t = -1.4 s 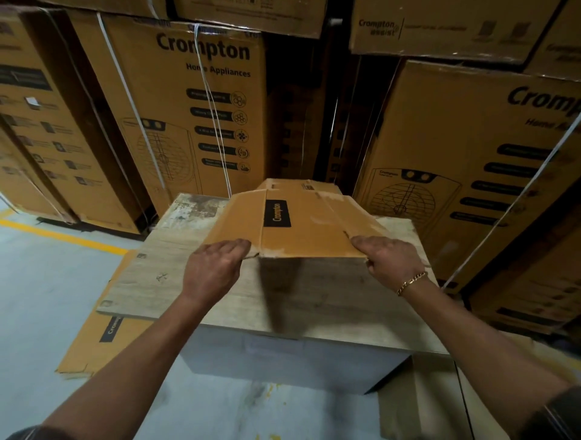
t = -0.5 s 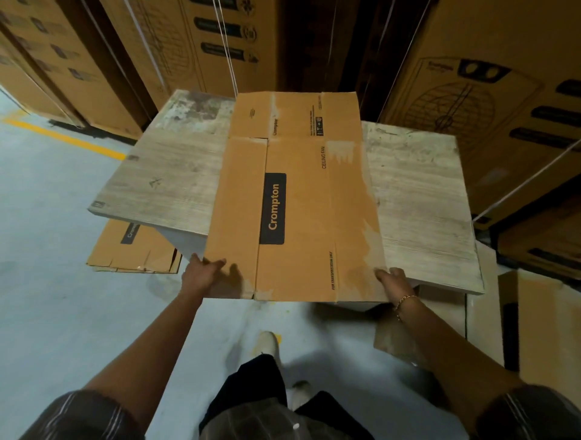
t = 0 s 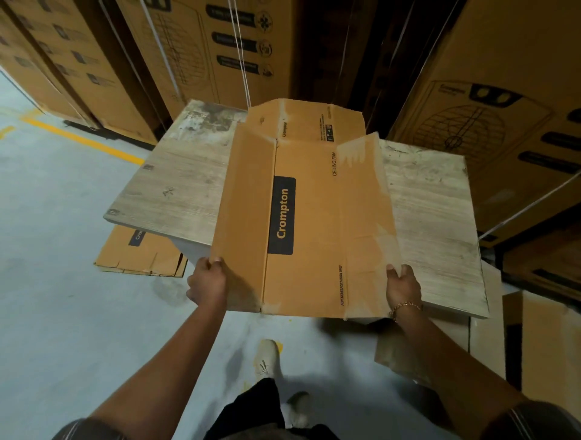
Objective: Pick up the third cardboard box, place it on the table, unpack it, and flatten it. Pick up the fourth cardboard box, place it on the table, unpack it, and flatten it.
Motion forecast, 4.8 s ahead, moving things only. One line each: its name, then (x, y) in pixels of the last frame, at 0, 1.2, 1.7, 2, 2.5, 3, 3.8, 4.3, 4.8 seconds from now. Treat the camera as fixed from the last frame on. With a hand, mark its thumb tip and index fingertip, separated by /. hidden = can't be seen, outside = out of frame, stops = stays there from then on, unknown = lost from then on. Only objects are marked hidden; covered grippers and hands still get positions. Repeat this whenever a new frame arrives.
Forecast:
orange-brown Crompton cardboard box: (306, 213) (4, 169) (26, 151) (59, 154) (98, 181) (144, 217) stops
left hand: (212, 260)/(213, 264) outside outside outside (19, 194)/(25, 198) (88, 235)/(90, 238) (89, 227)/(92, 224) (15, 144)/(27, 135) (61, 117)/(96, 113)
right hand: (391, 266)/(396, 271) (95, 185)/(108, 196) (84, 169)/(100, 176) (95, 177)/(111, 185) (120, 207)/(127, 216) (161, 250)/(165, 251) (141, 236)/(158, 233) (65, 160)/(102, 162) (102, 163)/(150, 177)

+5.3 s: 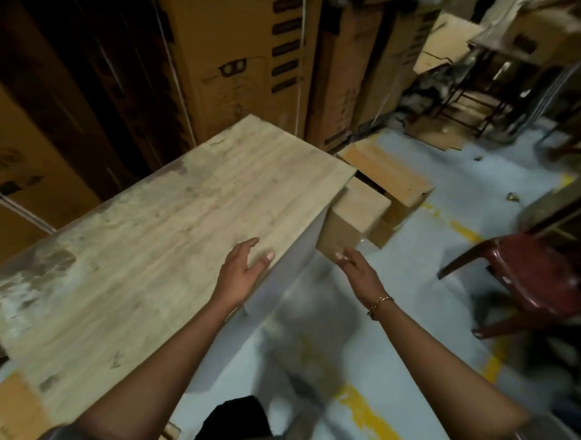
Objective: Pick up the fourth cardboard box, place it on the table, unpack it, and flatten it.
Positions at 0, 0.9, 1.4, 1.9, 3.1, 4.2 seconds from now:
tan Mi cardboard box with hazard label: (352, 214) (352, 214) (333, 202) (328, 214) (317, 132) (220, 193)
left hand: (269, 253)/(259, 240) (374, 166)/(369, 171) (367, 193)/(360, 202) (358, 211)/(347, 218) (386, 116)/(359, 133) (269, 182)/(247, 207)
right hand: (335, 253)/(344, 246) (399, 161)/(396, 167) (389, 173)/(386, 177) (375, 196)/(371, 192) (403, 93)/(392, 91) (291, 153)/(263, 128)

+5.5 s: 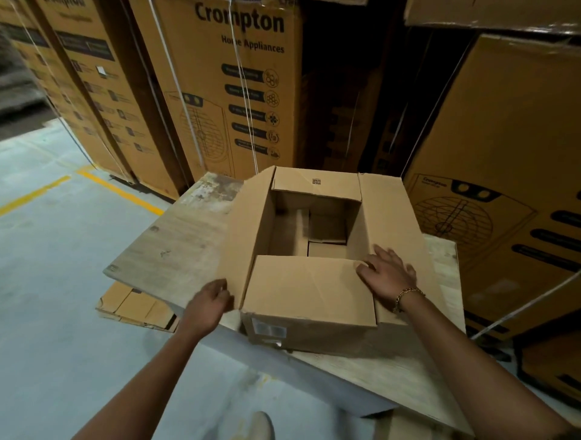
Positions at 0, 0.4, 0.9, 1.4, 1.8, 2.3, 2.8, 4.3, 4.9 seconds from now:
tan Mi cardboard box with hazard label: (313, 259) (311, 252) (310, 274) (309, 263) (305, 267) (312, 261) (312, 252) (308, 264) (305, 218)
left hand: (228, 288)/(226, 284) (242, 267)/(226, 276) (254, 330)/(238, 264) (263, 332)/(248, 263) (275, 268)/(245, 235) (264, 254)/(254, 219) (261, 251)/(254, 216) (248, 294)/(245, 282) (258, 292)/(261, 291)
right hand: (357, 264)/(362, 258) (356, 250)/(368, 257) (350, 352)/(377, 283) (338, 340)/(377, 273) (345, 290)/(379, 263) (321, 192)/(341, 186) (337, 190)/(342, 167) (367, 319)/(372, 289) (280, 217)/(306, 222)

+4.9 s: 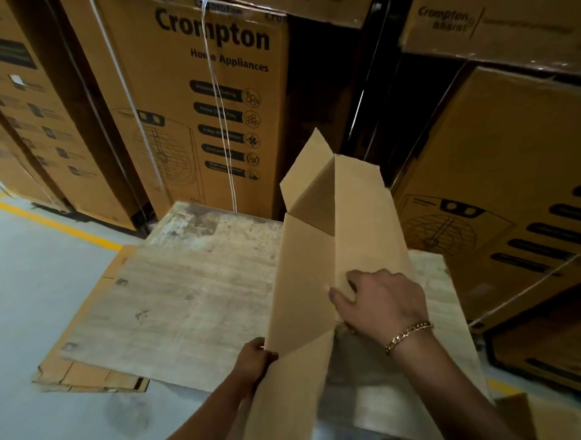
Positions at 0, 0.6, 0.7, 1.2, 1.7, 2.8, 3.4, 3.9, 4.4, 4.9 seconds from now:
tan Mi cardboard box with hazard label: (334, 268) (353, 278) (358, 286) (345, 286) (298, 289) (278, 290) (294, 298) (292, 313) (298, 291) (292, 282)
left hand: (281, 356)/(281, 351) (349, 301)/(336, 286) (352, 295)/(339, 286) (272, 288)/(284, 298) (152, 338)/(181, 345) (265, 355)/(266, 291) (266, 325)/(262, 289) (292, 432)/(256, 402) (248, 302)/(212, 290) (213, 287)/(213, 286)
right hand: (329, 285)/(351, 281) (395, 305)/(425, 283) (407, 332)/(409, 309) (365, 326)/(381, 267) (289, 336)/(293, 291) (284, 299)/(299, 283) (361, 260)/(353, 242) (368, 308)/(357, 288) (388, 320)/(378, 291) (384, 307)/(382, 283)

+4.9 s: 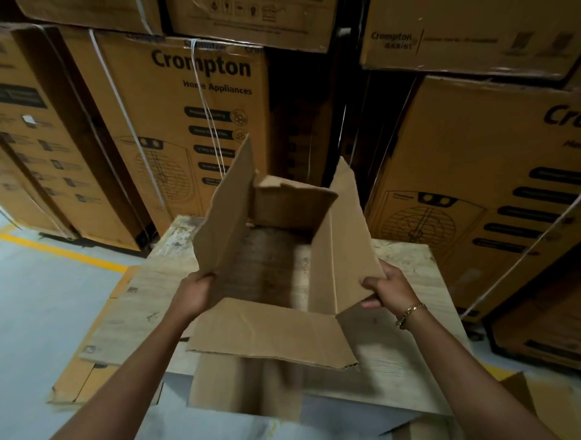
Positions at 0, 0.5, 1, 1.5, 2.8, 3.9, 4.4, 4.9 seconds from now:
tan Mi cardboard box with hazard label: (281, 268) (260, 268) (280, 258) (279, 297) (301, 314) (305, 323) (250, 309) (77, 319)
left hand: (214, 277)/(214, 279) (255, 284)/(244, 259) (341, 344)/(322, 286) (249, 419)/(261, 346) (205, 416)/(246, 376) (217, 378)/(205, 394) (114, 400)/(116, 429) outside
right hand: (362, 281)/(359, 262) (363, 289)/(375, 273) (381, 285)/(379, 276) (346, 377)/(341, 306) (409, 409)/(377, 377) (397, 363)/(416, 378) (359, 335)/(364, 371) (166, 332)/(194, 333)

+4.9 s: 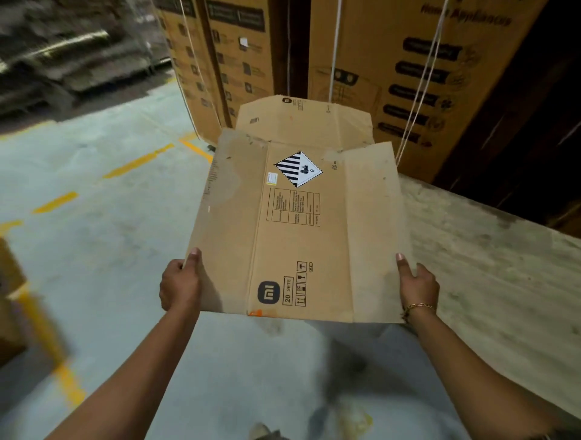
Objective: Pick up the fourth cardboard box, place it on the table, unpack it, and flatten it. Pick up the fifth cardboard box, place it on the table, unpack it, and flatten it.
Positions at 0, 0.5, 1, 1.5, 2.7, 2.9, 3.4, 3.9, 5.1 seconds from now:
tan Mi cardboard box with hazard label: (301, 218) (244, 187) (236, 183) (246, 204) (261, 247) (262, 246) (262, 246) (262, 246) hidden
left hand: (191, 248)/(193, 270) (143, 197)/(145, 214) (155, 175)/(154, 189) (178, 203)/(177, 211) (224, 251)/(219, 248) (226, 241)/(225, 236) (225, 193)/(227, 186) (255, 154)/(265, 150) outside
right hand: (402, 253)/(409, 264) (311, 209)/(315, 228) (275, 199)/(282, 215) (269, 226)/(271, 239) (271, 273)/(282, 277) (266, 259)/(277, 261) (253, 207)/(270, 210) (286, 183)/(314, 201) outside

